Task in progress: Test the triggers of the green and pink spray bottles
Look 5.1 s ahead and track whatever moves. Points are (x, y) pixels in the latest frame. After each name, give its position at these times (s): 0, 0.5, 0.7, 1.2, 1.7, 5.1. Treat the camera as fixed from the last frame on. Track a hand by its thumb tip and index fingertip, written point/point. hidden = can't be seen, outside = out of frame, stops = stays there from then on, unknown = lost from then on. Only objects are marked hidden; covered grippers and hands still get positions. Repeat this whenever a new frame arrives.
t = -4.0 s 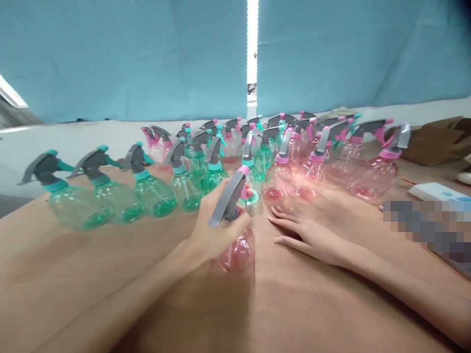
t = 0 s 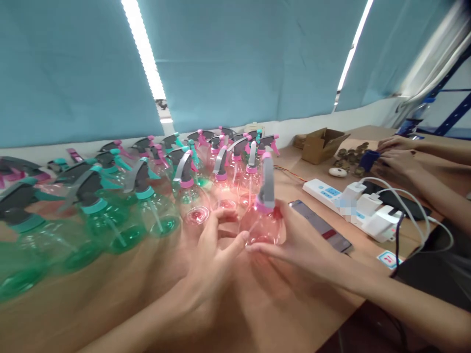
pink spray bottle: (265, 219) (154, 301) (105, 334) outside (93, 336) (103, 327)
left hand: (245, 230)/(236, 216) (161, 277)/(154, 240) (106, 301)/(106, 261) (81, 311)/(87, 278) (99, 300)/(98, 291) (111, 297)/(125, 257)
right hand: (254, 242)/(260, 206) outside/(141, 306) outside/(98, 342) outside/(139, 275) (179, 301)/(178, 263) (179, 297)/(182, 258)

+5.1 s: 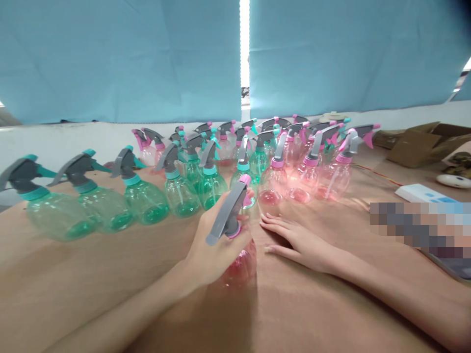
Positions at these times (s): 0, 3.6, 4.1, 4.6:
left hand: (246, 226)/(252, 201) (245, 226)/(248, 214) (243, 229)/(245, 221) unknown

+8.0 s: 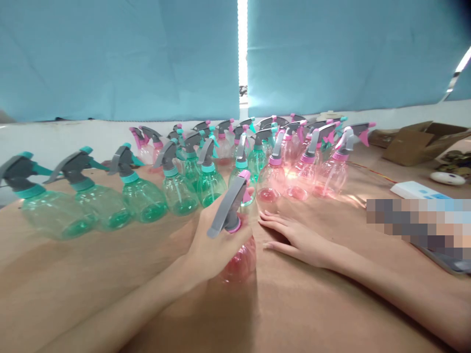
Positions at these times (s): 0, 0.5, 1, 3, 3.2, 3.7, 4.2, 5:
pink spray bottle: (236, 242) (236, 245) (237, 246) hidden (359, 166) (364, 169) stops
left hand: (244, 224)/(251, 196) (241, 227)/(248, 211) (245, 226)/(252, 195) (360, 217)/(351, 202) (359, 216)/(352, 200) (349, 201)/(346, 191) (288, 217)/(289, 216) (32, 262)/(37, 251)

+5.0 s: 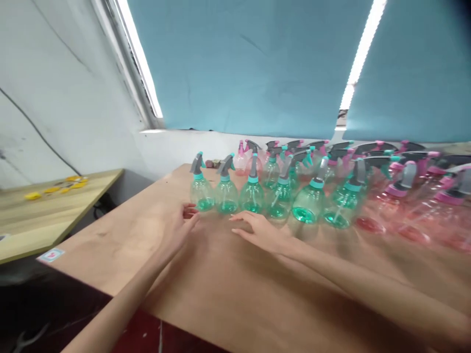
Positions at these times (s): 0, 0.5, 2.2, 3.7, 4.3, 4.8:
green spray bottle: (201, 189) hidden (370, 257) (412, 254) (409, 261) (416, 255)
right hand: (237, 230)/(230, 222) (207, 220)/(205, 211) (360, 293)/(345, 224) (398, 282)/(369, 244) (433, 295)/(410, 230) (413, 243)/(399, 206)

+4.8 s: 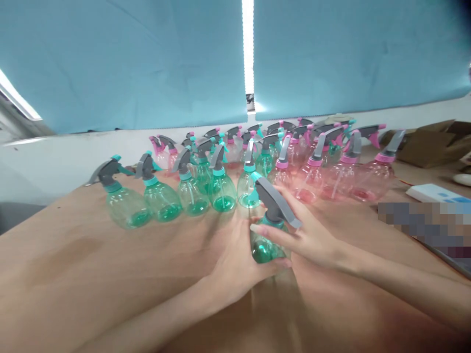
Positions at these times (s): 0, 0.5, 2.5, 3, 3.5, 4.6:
green spray bottle: (269, 235) (283, 229) stops
left hand: (294, 262)/(277, 216) (268, 274)/(259, 228) (258, 254)/(258, 231) stops
right hand: (256, 229)/(254, 192) (278, 210)/(260, 197) (270, 214)/(255, 207) (269, 218)/(265, 214) (272, 219)/(264, 211) (270, 218)/(253, 201)

